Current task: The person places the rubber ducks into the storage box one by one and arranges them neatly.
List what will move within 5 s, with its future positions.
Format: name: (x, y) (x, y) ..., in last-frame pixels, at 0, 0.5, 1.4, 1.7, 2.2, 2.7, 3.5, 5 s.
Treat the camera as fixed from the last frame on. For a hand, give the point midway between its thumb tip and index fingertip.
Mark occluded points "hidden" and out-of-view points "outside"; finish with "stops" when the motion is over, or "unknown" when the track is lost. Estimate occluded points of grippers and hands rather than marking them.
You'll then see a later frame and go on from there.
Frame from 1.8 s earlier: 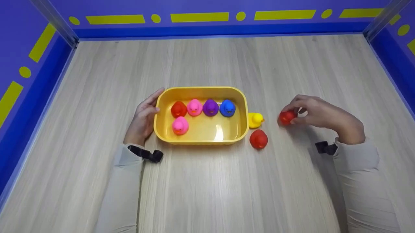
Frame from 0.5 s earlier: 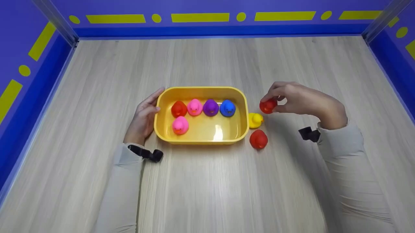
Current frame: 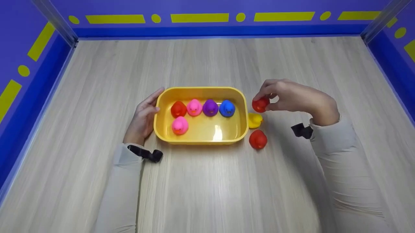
red rubber duck: (261, 104) (252, 103) (230, 105) (222, 107) (210, 112) (202, 119) (194, 125) (194, 125)
right hand: (263, 111) (254, 110) (233, 110) (225, 113) (213, 117) (204, 122) (196, 128) (197, 123)

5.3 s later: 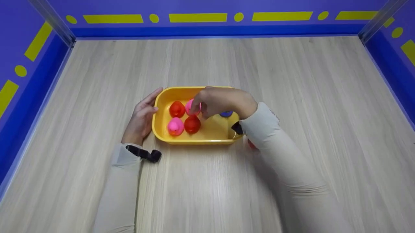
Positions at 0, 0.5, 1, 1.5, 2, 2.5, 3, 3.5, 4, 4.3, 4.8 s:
red rubber duck: (251, 144) (251, 144) (251, 144) (251, 144) (251, 144) (251, 144) (251, 144) (258, 138) stops
right hand: (200, 120) (211, 117) (221, 112) (234, 111) (246, 116) (254, 124) (259, 133) (260, 143) (260, 144) (260, 143) (261, 140)

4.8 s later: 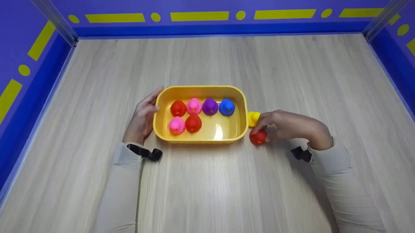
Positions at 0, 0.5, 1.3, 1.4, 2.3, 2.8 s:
red rubber duck: (258, 136) (258, 133) (257, 127) (257, 126) (254, 119) (246, 116)
right hand: (263, 139) (262, 136) (262, 130) (261, 129) (258, 122) (249, 119)

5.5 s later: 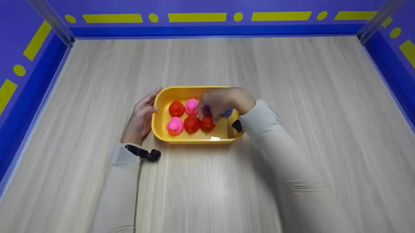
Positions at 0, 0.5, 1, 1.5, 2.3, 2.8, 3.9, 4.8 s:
right hand: (212, 124) (212, 125) (210, 125) (210, 122) (222, 114) (232, 111) (253, 115) (258, 123)

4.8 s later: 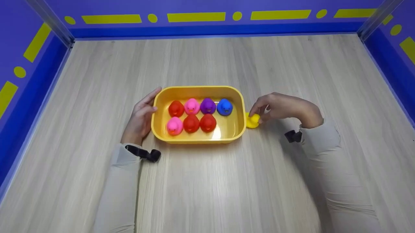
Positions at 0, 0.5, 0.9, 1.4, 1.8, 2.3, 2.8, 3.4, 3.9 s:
yellow rubber duck: (252, 120) (253, 119) (254, 116) (256, 116) (257, 116) (257, 114) (258, 113) (257, 108) (255, 104)
right hand: (258, 122) (259, 122) (258, 121) (261, 120) (263, 120) (264, 118) (263, 115) (261, 112) (259, 110)

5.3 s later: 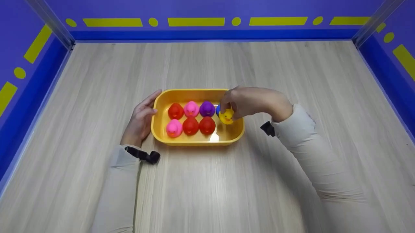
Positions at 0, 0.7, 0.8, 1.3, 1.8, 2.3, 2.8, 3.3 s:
yellow rubber duck: (227, 116) (223, 121) (222, 121) (223, 124) (224, 126) stops
right hand: (231, 121) (227, 123) (227, 124) (228, 126) (229, 127) (229, 129) (229, 130) (226, 128)

